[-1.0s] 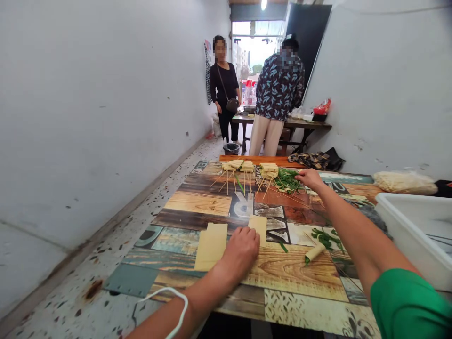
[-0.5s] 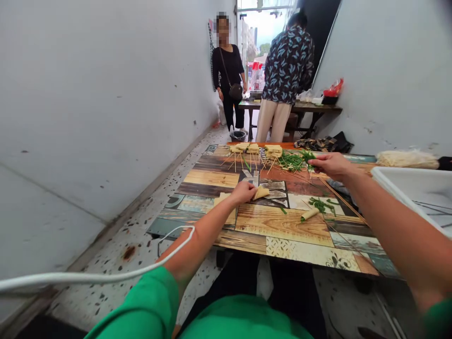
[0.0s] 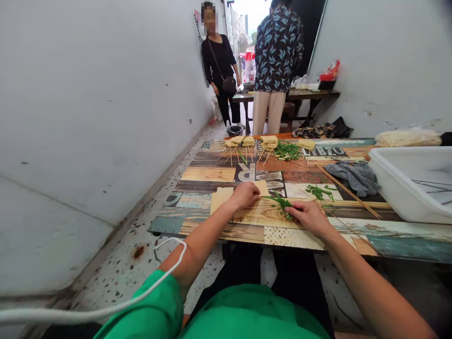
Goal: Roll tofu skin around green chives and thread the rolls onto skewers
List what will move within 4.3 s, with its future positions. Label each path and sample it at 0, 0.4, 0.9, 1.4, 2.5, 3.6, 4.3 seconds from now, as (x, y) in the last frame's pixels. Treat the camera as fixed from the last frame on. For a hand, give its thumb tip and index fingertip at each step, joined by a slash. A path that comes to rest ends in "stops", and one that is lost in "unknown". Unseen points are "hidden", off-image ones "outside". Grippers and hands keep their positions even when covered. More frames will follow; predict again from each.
small bunch of green chives: (282, 204) (283, 204) (284, 204) (284, 205) (293, 200) (265, 213) (272, 213)
pale yellow tofu skin sheet: (261, 188) (262, 188) (261, 187) (263, 188) (263, 189) (256, 225) (259, 228)
left hand: (259, 197)/(259, 197) (257, 192)/(255, 198) (256, 188)/(255, 193) (261, 199)/(260, 196) (262, 187)/(258, 195) (261, 223)/(262, 212) (269, 219)/(266, 223)
right hand: (283, 209)/(289, 217) (285, 209)/(287, 217) (286, 209)/(288, 217) (286, 209)/(287, 217) (293, 205)/(297, 212) (270, 212)/(267, 216) (278, 214)/(275, 210)

